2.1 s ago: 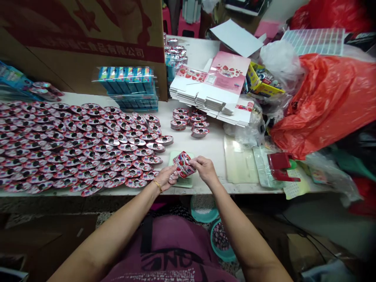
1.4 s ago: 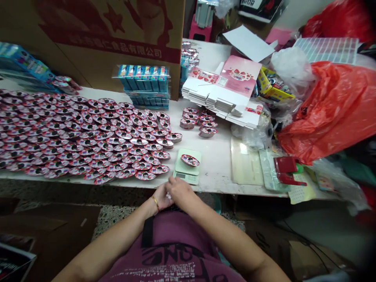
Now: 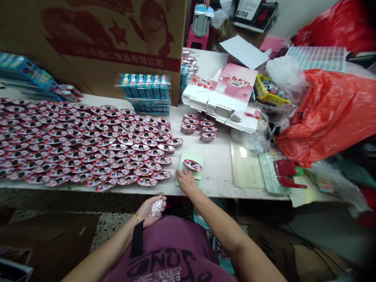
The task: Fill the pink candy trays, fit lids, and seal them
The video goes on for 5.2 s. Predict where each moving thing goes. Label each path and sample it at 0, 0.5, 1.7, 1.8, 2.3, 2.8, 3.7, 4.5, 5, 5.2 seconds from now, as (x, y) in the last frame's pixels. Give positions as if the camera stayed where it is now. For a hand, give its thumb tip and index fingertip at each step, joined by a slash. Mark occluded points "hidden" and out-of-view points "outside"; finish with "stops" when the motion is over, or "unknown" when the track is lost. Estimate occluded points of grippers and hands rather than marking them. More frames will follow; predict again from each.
pale green digital scale: (190, 170) (215, 170) stops
handful of white candies: (157, 208) (163, 204) (170, 192) (174, 191) (175, 200) (179, 201) (181, 197) (157, 203) (145, 203) (146, 203)
pink candy pouch: (192, 165) (218, 163) (214, 165) (215, 164) (220, 165) (220, 165) (220, 165) (210, 165) (171, 167) (171, 167)
left hand: (162, 197)/(165, 198) (168, 194)/(170, 197) (173, 183)/(179, 183) (175, 183)/(182, 183) (181, 190)/(183, 192) (185, 192)/(187, 193) (185, 188)/(189, 189) (161, 192)/(165, 193) (149, 191)/(152, 192) (150, 191)/(153, 192)
right hand: (181, 178)/(177, 173) (220, 167)/(220, 159) (219, 169)/(217, 166) (215, 172)/(212, 168) (183, 200)/(180, 196) (185, 200)/(184, 199) (206, 183)/(202, 180) (212, 169)/(210, 162) (201, 143)/(201, 138) (210, 132)/(210, 133)

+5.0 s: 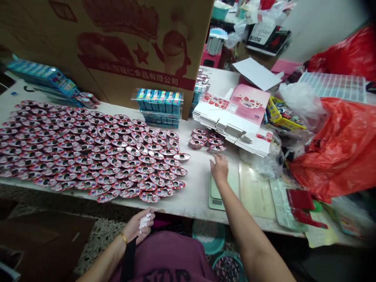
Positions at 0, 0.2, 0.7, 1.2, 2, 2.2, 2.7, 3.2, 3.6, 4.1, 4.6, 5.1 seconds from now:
handful of white candies: (145, 222) (146, 223) (181, 208) (182, 220) (183, 223) (181, 221) (159, 219) (153, 219) (158, 222) (181, 222) (182, 226) (191, 223)
pink candy pouch: (217, 149) (215, 150) (225, 189) (229, 191) (229, 191) (229, 191) (176, 202) (169, 199) stops
pink candy pouch: (216, 142) (216, 142) (216, 142) (216, 142) (216, 142) (216, 142) (216, 142) (214, 141) (222, 167) (228, 192) stops
left hand: (151, 210)/(153, 210) (152, 209)/(154, 210) (183, 200)/(189, 201) (188, 210)/(190, 212) (190, 215)/(191, 217) (187, 213)/(189, 216) (164, 210)/(167, 211) (160, 210)/(161, 211) (164, 212)/(166, 212) (189, 211)/(194, 211) (190, 217)/(192, 218) (197, 215)/(201, 217)
right hand: (209, 162)/(209, 157) (219, 151)/(218, 151) (221, 200)/(221, 194) (190, 221)/(188, 219) (188, 229)/(187, 227) (218, 206)/(218, 197) (180, 207)/(179, 198) (216, 151)/(218, 146) (227, 171)/(226, 171) (192, 226)/(189, 216) (190, 230)/(188, 226) (204, 222)/(200, 217)

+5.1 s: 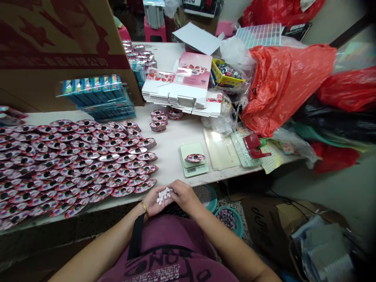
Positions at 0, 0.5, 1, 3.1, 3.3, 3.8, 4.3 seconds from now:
handful of white candies: (164, 196) (159, 195) (160, 201) (113, 192) (119, 199) (131, 197) (146, 202)
left hand: (168, 188)/(171, 188) (163, 186)/(168, 185) (165, 192)/(167, 192) (116, 181)/(117, 184) (123, 187)/(121, 190) (135, 186)/(135, 188) (151, 192)/(155, 191)
right hand: (173, 190)/(169, 188) (200, 158)/(197, 155) (168, 195)/(163, 192) (167, 123)/(167, 124) (196, 151)/(196, 151) (205, 158)/(202, 155) (218, 169)/(216, 165)

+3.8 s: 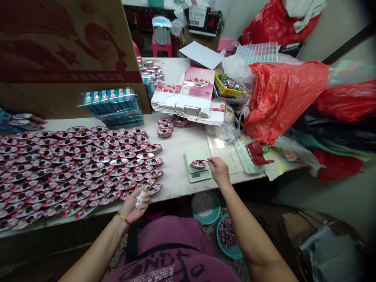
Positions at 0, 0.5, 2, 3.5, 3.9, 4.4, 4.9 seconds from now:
handful of white candies: (140, 199) (155, 204) (136, 210) (166, 205) (169, 201) (174, 196) (165, 198)
pink candy pouch: (199, 164) (199, 164) (162, 155) stops
pink candy pouch: (164, 132) (164, 132) (164, 132) (164, 132) (164, 132) (164, 132) (197, 163)
left hand: (145, 188)/(145, 190) (159, 195)/(163, 194) (138, 196)/(142, 195) (169, 193)/(172, 194) (174, 192)/(177, 192) (179, 188)/(181, 188) (169, 187)/(170, 191)
right hand: (210, 163)/(207, 160) (222, 174)/(221, 170) (167, 157)/(162, 150) (173, 202)/(172, 202) (176, 201)/(174, 200) (180, 196)/(179, 196) (200, 166)/(199, 158)

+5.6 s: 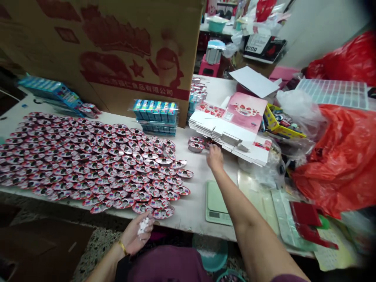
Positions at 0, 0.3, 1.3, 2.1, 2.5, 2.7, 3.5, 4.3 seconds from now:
handful of white candies: (143, 227) (140, 231) (176, 233) (183, 232) (183, 232) (184, 244) (195, 236) (173, 229)
pink candy pouch: (212, 144) (210, 148) (226, 209) (223, 207) (226, 209) stops
left hand: (149, 213)/(149, 218) (146, 217)/(146, 222) (184, 223)/(188, 225) (188, 224)/(192, 226) (188, 224)/(193, 226) (191, 233)/(194, 235) (204, 225)/(207, 232) (179, 223)/(184, 219)
right hand: (208, 154)/(209, 148) (214, 152)/(211, 148) (182, 244)/(178, 235) (230, 214)/(225, 205) (228, 223)/(223, 214) (197, 249)/(193, 235) (203, 239)/(199, 234) (251, 230)/(247, 223)

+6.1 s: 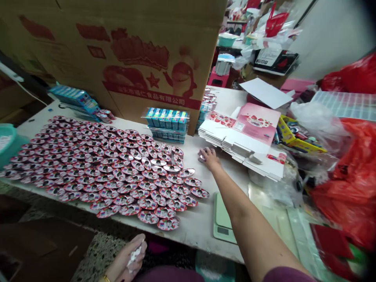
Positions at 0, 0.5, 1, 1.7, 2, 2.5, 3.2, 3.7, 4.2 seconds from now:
handful of white candies: (135, 255) (162, 243) (179, 250) (187, 255) (198, 247) (192, 244) (180, 247) (181, 238) hidden
pink candy pouch: (203, 157) (234, 192) (242, 218) (242, 218) (242, 218) (242, 218) (242, 218) (236, 209) (207, 222)
pink candy pouch: (204, 152) (228, 174) stops
left hand: (145, 239)/(142, 243) (171, 229)/(169, 230) (189, 242)/(191, 244) (198, 247)/(203, 252) (203, 239)/(209, 241) (197, 236)/(202, 237) (188, 234)/(189, 234) (191, 229)/(193, 228) (202, 221)/(196, 225)
right hand: (205, 163)/(202, 152) (236, 197)/(230, 187) (187, 261)/(185, 248) (191, 262)/(189, 259) (227, 243)/(223, 239) (262, 235)/(255, 226) (248, 228)/(254, 214) (234, 213)/(236, 202) (216, 218)/(214, 205)

